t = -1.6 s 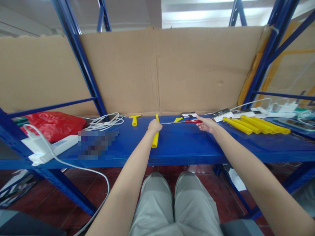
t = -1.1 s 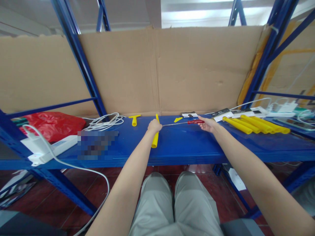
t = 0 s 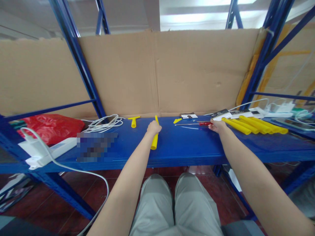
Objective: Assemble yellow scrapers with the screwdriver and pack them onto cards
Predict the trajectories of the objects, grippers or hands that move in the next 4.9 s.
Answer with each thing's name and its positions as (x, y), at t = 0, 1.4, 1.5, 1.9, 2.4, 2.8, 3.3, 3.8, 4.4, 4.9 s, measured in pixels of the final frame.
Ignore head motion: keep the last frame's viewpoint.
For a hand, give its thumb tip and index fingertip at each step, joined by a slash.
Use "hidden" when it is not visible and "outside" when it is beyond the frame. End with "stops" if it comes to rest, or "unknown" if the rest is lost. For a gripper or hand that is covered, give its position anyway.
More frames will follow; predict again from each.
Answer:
yellow long-handled scraper: (156, 135) (157, 133) (157, 133) (158, 131) (154, 131) (155, 131) (156, 130) (159, 131) stops

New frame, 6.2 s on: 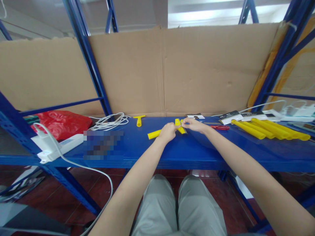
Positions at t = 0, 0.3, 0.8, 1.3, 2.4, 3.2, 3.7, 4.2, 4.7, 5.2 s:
right hand: (182, 125)/(183, 127) (181, 127)/(182, 128) (181, 127)/(181, 129) (181, 128)/(182, 129) (182, 130)/(182, 132) (182, 130)/(178, 121) (181, 126)/(178, 119) (183, 126)/(180, 120) (185, 126)/(183, 121) (184, 123)/(180, 123)

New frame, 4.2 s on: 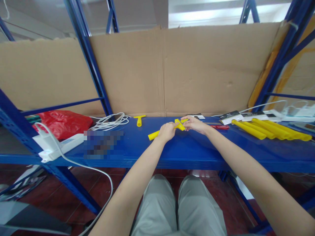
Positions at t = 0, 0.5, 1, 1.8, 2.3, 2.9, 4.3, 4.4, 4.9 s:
yellow long-handled scraper: (165, 131) (168, 131) (168, 132) (168, 121) (170, 132) (171, 135) stops
left hand: (174, 129)/(179, 124) (174, 131)/(180, 124) (173, 131)/(181, 126) (174, 118)/(174, 107) (177, 126)/(175, 116) (179, 130)/(178, 121) (180, 128)/(182, 122) stops

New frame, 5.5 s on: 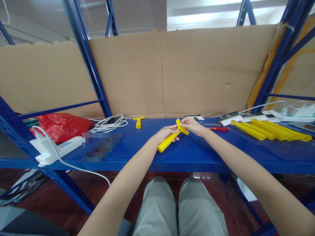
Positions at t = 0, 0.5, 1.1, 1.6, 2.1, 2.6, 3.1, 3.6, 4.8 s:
yellow long-handled scraper: (170, 138) (167, 135) stops
red-handled screwdriver: (209, 128) (209, 128) (207, 128) (206, 127) (203, 124) (199, 120) stops
left hand: (179, 131)/(181, 124) (174, 128)/(173, 121) (169, 126)/(165, 120) (171, 128)/(167, 119) (170, 128)/(168, 120) stops
right hand: (178, 125)/(182, 122) (191, 124)/(189, 120) (214, 129)/(210, 130) (210, 128)/(205, 126) (206, 124)/(204, 123) (202, 122)/(200, 119) stops

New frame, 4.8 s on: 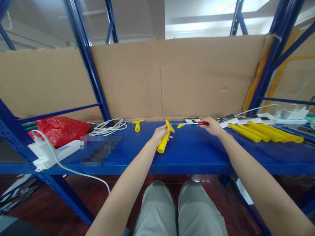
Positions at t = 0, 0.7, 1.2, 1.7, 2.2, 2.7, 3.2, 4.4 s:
right hand: (200, 125)/(197, 122) (196, 127)/(199, 125) (199, 131)/(202, 126) (202, 118)/(206, 118) (203, 113)/(206, 117) (201, 121)/(204, 120) (202, 115)/(205, 118) (205, 112)/(209, 118)

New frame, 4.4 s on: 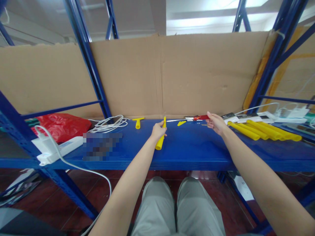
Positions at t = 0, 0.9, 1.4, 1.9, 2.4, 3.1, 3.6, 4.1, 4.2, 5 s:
right hand: (205, 110)/(209, 116) (205, 112)/(207, 117) (207, 117)/(202, 119) (206, 117)/(204, 120) (204, 117)/(204, 122) (204, 120)/(205, 120) (202, 120)/(200, 120) stops

